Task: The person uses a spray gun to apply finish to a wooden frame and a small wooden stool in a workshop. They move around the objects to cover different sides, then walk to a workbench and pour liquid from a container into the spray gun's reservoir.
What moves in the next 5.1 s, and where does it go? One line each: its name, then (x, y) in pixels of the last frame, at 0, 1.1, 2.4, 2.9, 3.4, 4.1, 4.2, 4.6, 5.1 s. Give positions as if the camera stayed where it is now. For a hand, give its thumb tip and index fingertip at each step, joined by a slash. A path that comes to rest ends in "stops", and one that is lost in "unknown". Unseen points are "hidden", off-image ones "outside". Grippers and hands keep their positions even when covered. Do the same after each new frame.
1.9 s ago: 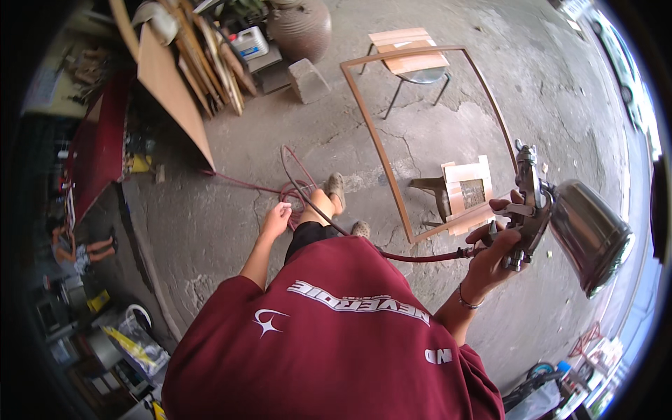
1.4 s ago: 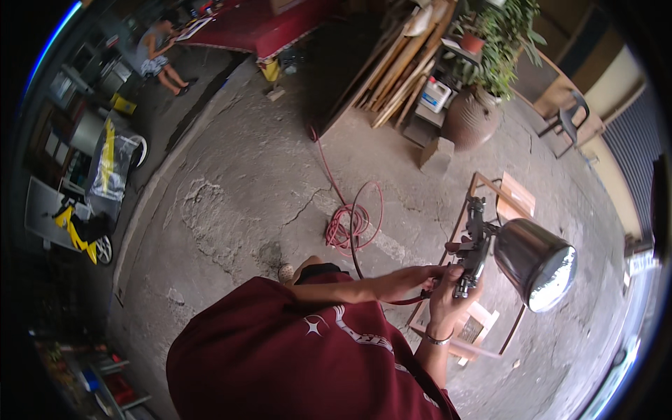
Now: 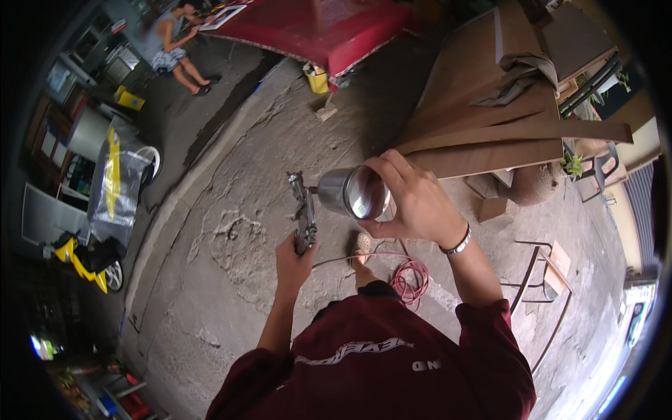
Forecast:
metal spray gun with cup: (309, 205) (400, 20) hidden hidden outside outside outside outside outside
round metal lid: (368, 193) outside (458, 11) (461, 0) outside outside outside (499, 9) (501, 4)
red air hose: (404, 275) hidden outside outside outside outside outside outside outside
left hand: (316, 237)/(307, 248) (392, 24)/(385, 32) outside outside outside outside outside outside outside
right hand: (371, 220)/(374, 167) outside (464, 19)/(457, 22) (465, 8)/(459, 9) (470, 2)/(464, 3) (483, 5)/(480, 5) (488, 6)/(485, 6) (500, 15)/(497, 15) (495, 6)/(500, 10)

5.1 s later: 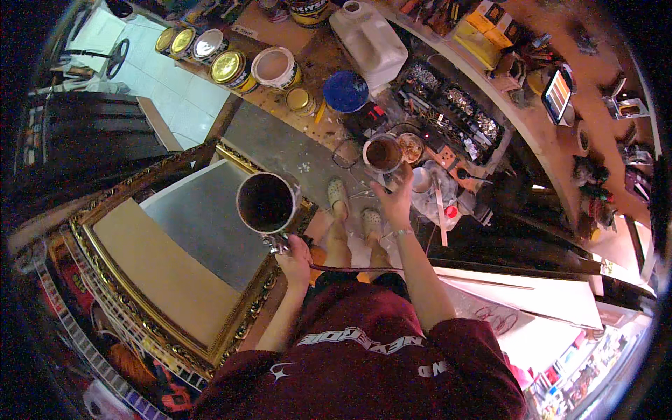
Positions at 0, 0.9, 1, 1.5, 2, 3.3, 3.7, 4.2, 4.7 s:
metal spray gun with cup: (273, 226) (379, 169) (396, 175) (451, 200) (455, 208) (458, 209) (451, 202) (448, 200) (430, 196)
clear plastic cup of brown finish: (382, 154) (629, 252) (637, 284) hidden hidden hidden hidden hidden hidden
red air hose: (355, 269) (443, 291) (446, 299) (454, 326) (451, 332) (446, 332) (446, 331) (461, 365) (456, 362)
left hand: (292, 234)/(297, 247) (378, 213)/(370, 225) (393, 216)/(383, 226) (442, 250)/(427, 248) (449, 261)/(431, 260) (438, 252)/(430, 244) (432, 246)/(423, 240) (428, 240)/(417, 237) (414, 235)/(402, 236)
right hand: (377, 181)/(404, 165) (573, 200)/(644, 210) unknown

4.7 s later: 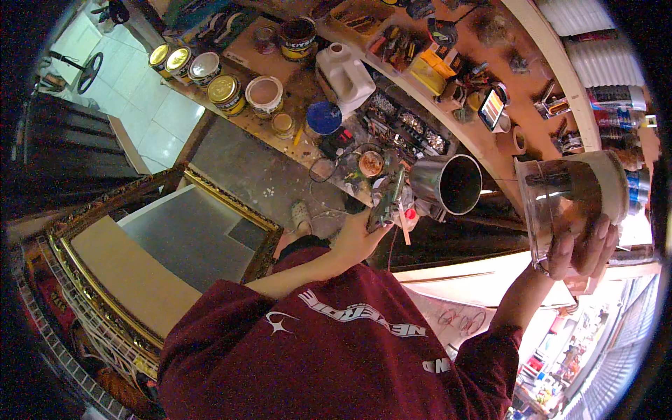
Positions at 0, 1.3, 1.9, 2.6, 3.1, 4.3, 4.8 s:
metal spray gun with cup: (400, 192) (267, 201) (268, 217) (344, 219) (422, 277) (460, 334) (479, 331)
round metal lid: (385, 189) (385, 189) (385, 189) (445, 238) (503, 331) (463, 363) (482, 349)
clear plastic cup of brown finish: (569, 205) (361, 180) (352, 171) (352, 171) (352, 171) hidden hidden
red air hose: (446, 318) (339, 257) (334, 260) (365, 268) (410, 304) (491, 362) (479, 353)
left hand: (391, 222)/(381, 226) (284, 216)/(281, 226) (281, 227)/(277, 234) (339, 235)/(327, 242) (407, 292)/(392, 290) (450, 337)/(446, 329) (468, 335)/(466, 333)
right hand: (563, 198)/(564, 234) (346, 190)/(373, 173) (356, 197)/(386, 191) (426, 241)/(441, 232) (466, 325)/(494, 318) (487, 388)/(504, 381) (475, 405)/(472, 403)

